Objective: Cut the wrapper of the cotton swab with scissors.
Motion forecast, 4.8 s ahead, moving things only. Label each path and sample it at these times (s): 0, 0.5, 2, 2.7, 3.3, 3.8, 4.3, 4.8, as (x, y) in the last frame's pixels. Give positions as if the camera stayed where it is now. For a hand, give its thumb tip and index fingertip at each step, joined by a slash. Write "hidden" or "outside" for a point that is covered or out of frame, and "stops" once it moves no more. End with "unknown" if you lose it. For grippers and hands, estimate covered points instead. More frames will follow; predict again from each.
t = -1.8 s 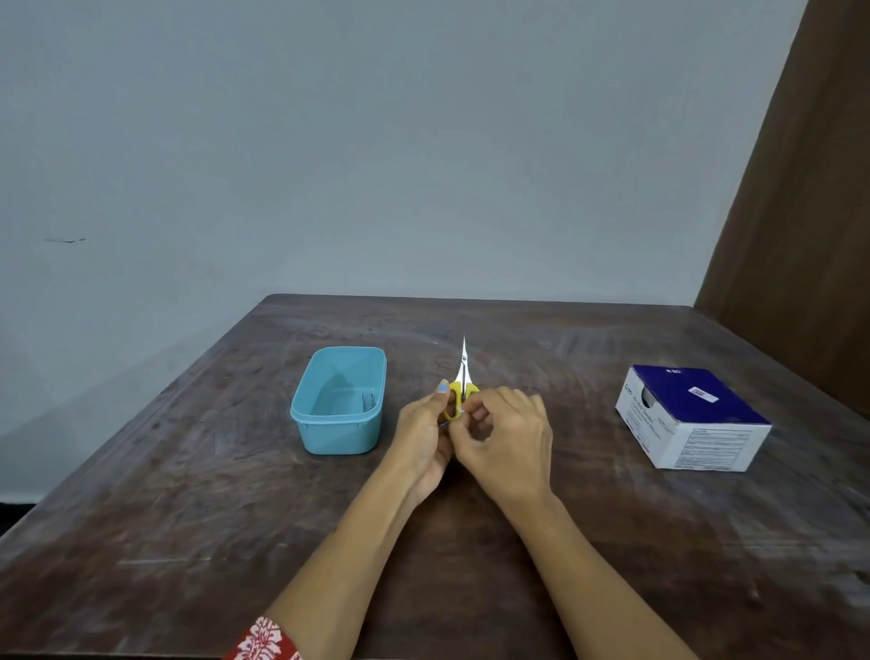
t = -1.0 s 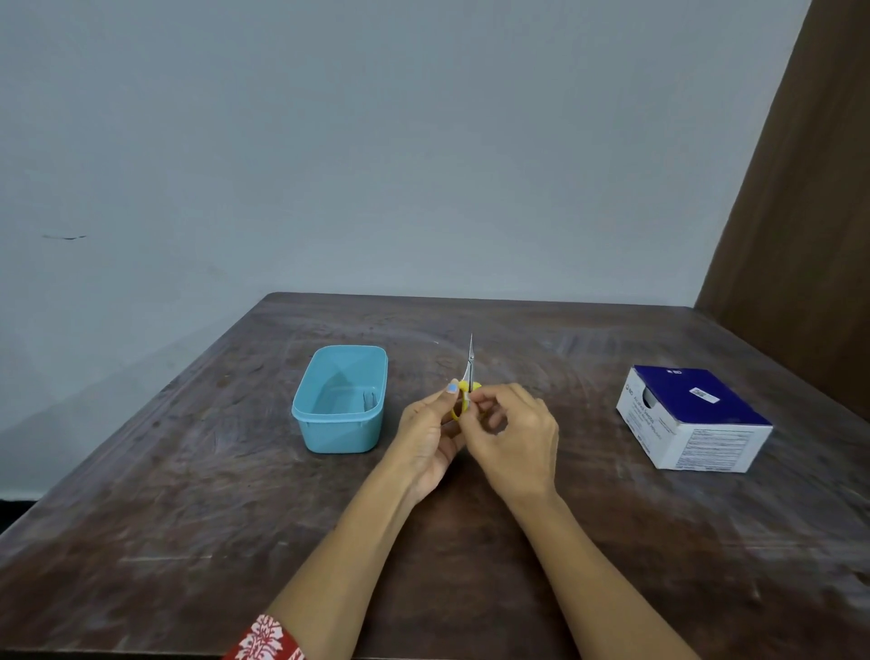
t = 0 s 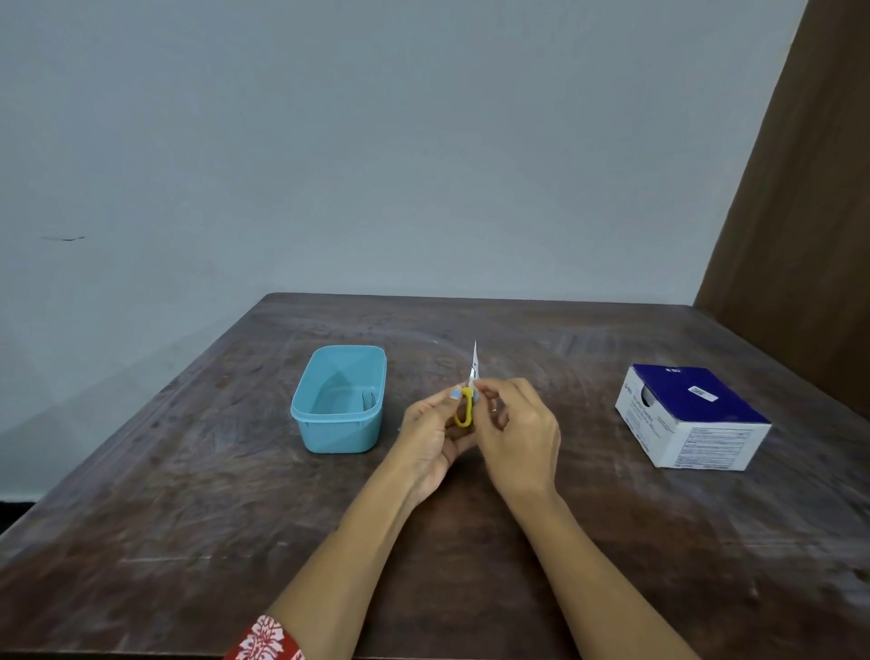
small yellow-handled scissors: (470, 388) (463, 385) (462, 388) (463, 391) (474, 395) (499, 421) (473, 403) (467, 392)
small white swab pad: (474, 385) (492, 409) (487, 409) (482, 396) (479, 384) (512, 371) (472, 391) (452, 399)
left hand: (465, 392)/(488, 389) (455, 390)/(479, 392) (456, 398)/(470, 379) (454, 396)/(478, 391) (464, 402)/(491, 389) (487, 421)/(511, 412) (460, 385)/(491, 397) (433, 360)/(485, 399)
right hand: (475, 398)/(475, 388) (466, 408)/(466, 400) (465, 405)/(465, 401) (475, 413)/(477, 408) (486, 393)/(485, 377) (526, 381)/(519, 367) (481, 396)/(475, 388) (463, 402)/(455, 396)

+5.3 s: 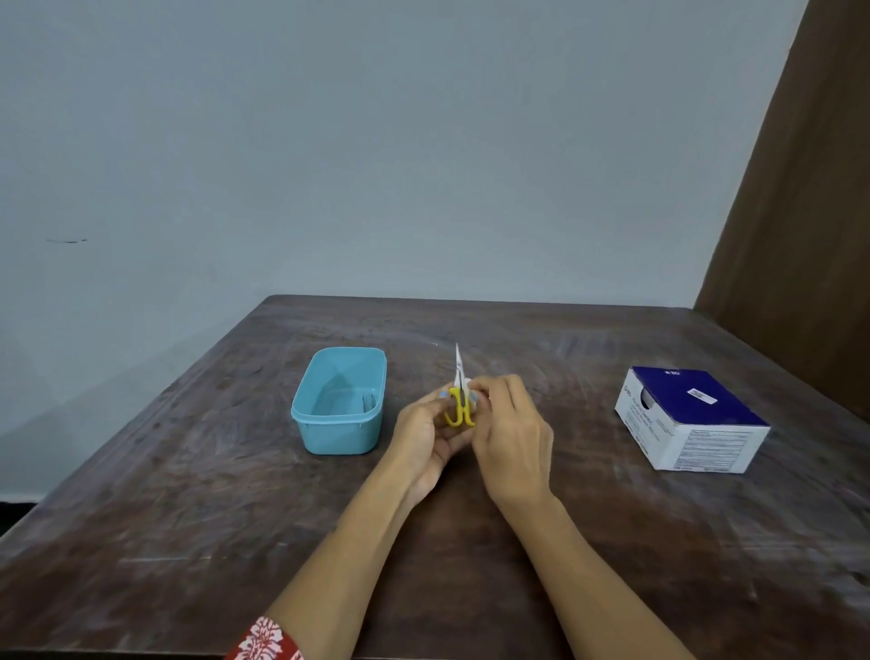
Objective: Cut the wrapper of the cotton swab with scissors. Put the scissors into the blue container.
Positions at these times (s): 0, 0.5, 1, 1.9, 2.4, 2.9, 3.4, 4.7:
small yellow-handled scissors: (459, 389) (465, 389) (467, 385) (487, 412) (447, 391) (454, 386) (462, 393) hidden
small white swab pad: (468, 386) (462, 393) (460, 395) (496, 386) (467, 430) (476, 423) (473, 388) (509, 387)
left hand: (457, 397)/(477, 384) (456, 400)/(480, 389) (458, 401)/(483, 389) (496, 425)/(509, 419) (440, 390)/(432, 362) (453, 398)/(451, 377) (459, 406)/(462, 391) (347, 396)/(330, 385)
right hand: (478, 389)/(473, 391) (466, 405)/(465, 398) (471, 407)/(468, 395) (513, 388)/(501, 372) (476, 421)/(475, 413) (479, 412)/(484, 398) (484, 400)/(476, 394) (518, 394)/(510, 387)

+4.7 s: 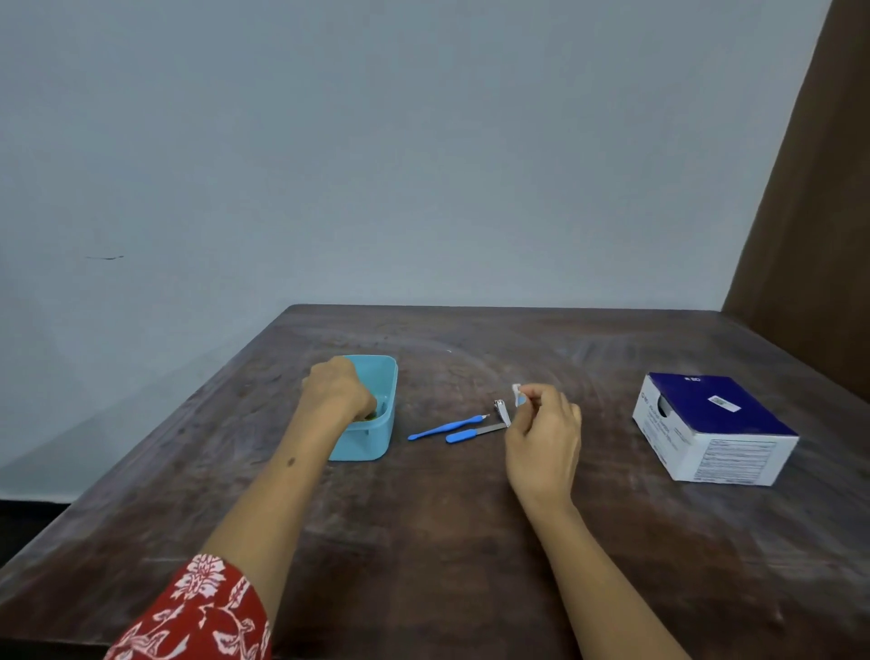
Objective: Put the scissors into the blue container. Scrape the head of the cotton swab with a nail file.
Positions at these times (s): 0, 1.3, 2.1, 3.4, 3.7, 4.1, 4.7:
small white swab pad: (519, 395) (532, 401) (478, 405) (488, 407) (481, 408) (484, 404) (483, 411)
metal nail file with blue handle: (476, 431) hidden (474, 398) (487, 408) (485, 404) (486, 413) (488, 401)
left hand: (358, 403)/(342, 393) (453, 433)/(460, 420) (470, 436)/(481, 420) (472, 448)/(487, 431) (473, 449)/(493, 429) (474, 445)/(491, 426) (474, 450)/(494, 433)
right hand: (529, 402)/(521, 395) (533, 405)/(534, 396) (481, 418)/(477, 409) (486, 417)/(498, 401) (483, 416)/(488, 404) (493, 411)/(487, 400) (489, 418)/(484, 409)

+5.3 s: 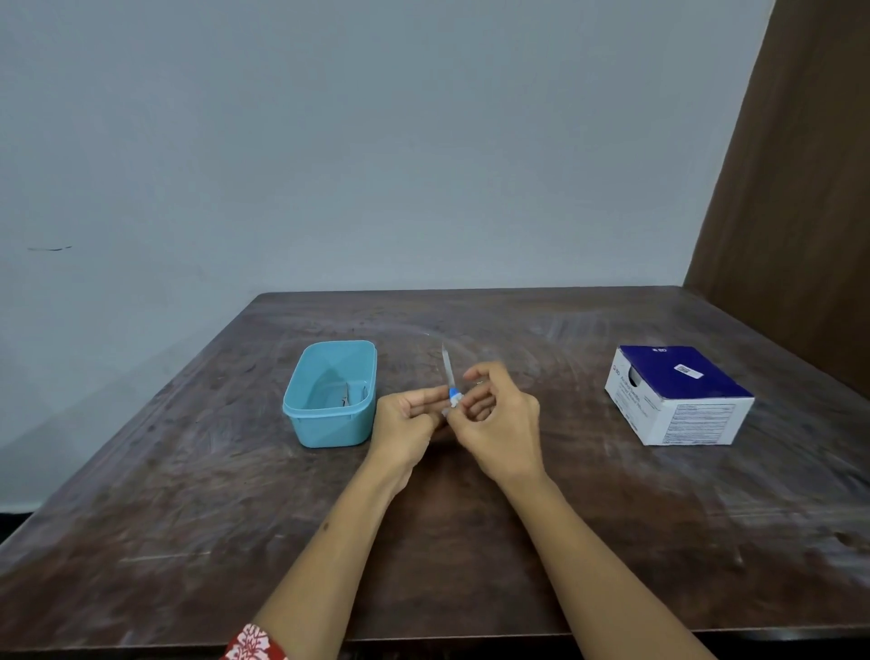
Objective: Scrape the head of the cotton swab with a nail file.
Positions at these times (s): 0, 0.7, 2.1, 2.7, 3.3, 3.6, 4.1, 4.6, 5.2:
left hand: (449, 416)/(461, 392) (441, 394)/(452, 385) (444, 391)/(460, 383) (452, 398)/(454, 383) (443, 395)/(445, 381) (441, 391)/(447, 379) (440, 390)/(446, 378) (450, 414)/(461, 389) (454, 426)/(467, 398)
right hand: (449, 406)/(460, 379) (450, 417)/(450, 387) (461, 403)/(450, 393) (460, 391)/(469, 376) (449, 418)/(451, 389) (449, 414)/(452, 375) (455, 404)/(448, 393) (459, 395)/(453, 382) (460, 402)/(464, 388)

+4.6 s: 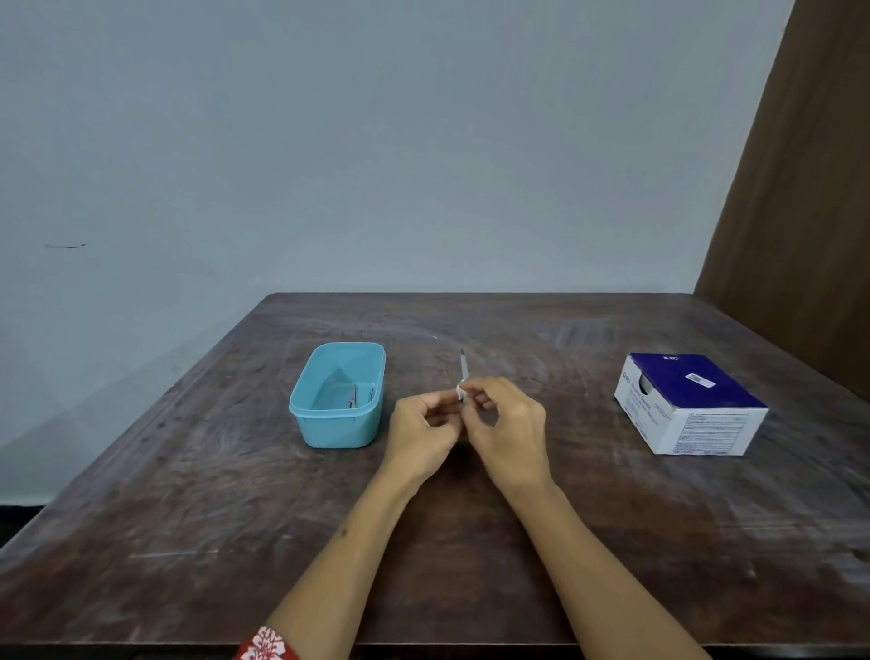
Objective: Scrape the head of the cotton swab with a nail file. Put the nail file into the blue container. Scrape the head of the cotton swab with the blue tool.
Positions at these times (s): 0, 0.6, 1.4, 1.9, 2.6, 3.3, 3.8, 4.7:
small white swab pad: (461, 391) (470, 395) (475, 395) (514, 375) (509, 377) (516, 372) (495, 381) (484, 378)
metal nail file with blue handle: (464, 380) (474, 384) (480, 383) (492, 409) (353, 364) (341, 396) stops
slim blue cuticle tool: hidden hidden hidden (460, 406) (460, 406) (460, 406) (481, 376) (477, 380)
left hand: (458, 418)/(469, 393) (461, 430)/(475, 403) (469, 433)/(481, 406) (479, 447)/(492, 420) (339, 390)/(338, 385) (431, 400)/(440, 385) (448, 403)/(463, 377) (470, 409)/(479, 386)
right hand: (468, 400)/(462, 386) (468, 406)/(473, 392) (476, 404)/(475, 395) (518, 381)/(517, 371) (514, 380)/(513, 372) (523, 380)/(522, 361) (500, 386)/(499, 372) (477, 385)/(493, 369)

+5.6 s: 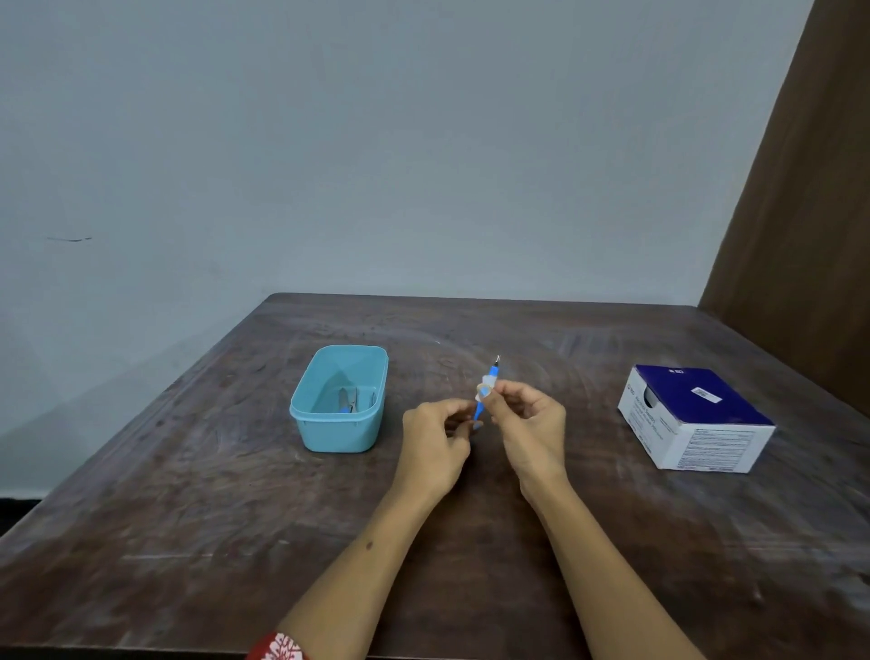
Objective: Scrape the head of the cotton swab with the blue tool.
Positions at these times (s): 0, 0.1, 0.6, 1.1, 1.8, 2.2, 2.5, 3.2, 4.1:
small white swab pad: (487, 386) (488, 385) (517, 372) (513, 370) (482, 387) (484, 385) (493, 383) hidden hidden
slim blue cuticle tool: (485, 393) (485, 393) (492, 397) (492, 395) (489, 372) (491, 370) (494, 377) (473, 391) (473, 388)
left hand: (470, 422)/(483, 401) (471, 423)/(481, 402) (470, 420)/(483, 398) (473, 418)/(487, 397) (464, 416)/(482, 404) (467, 416)/(486, 398) (475, 420)/(490, 403) (459, 383)/(463, 375) (466, 386)/(465, 372)
right hand: (483, 388)/(484, 384) (486, 385)/(489, 380) (511, 373)/(516, 370) (507, 372)/(513, 371) (473, 390)/(477, 389) (476, 387)/(480, 385) (487, 383)/(490, 381) (472, 414)/(478, 420) (476, 411)/(479, 422)

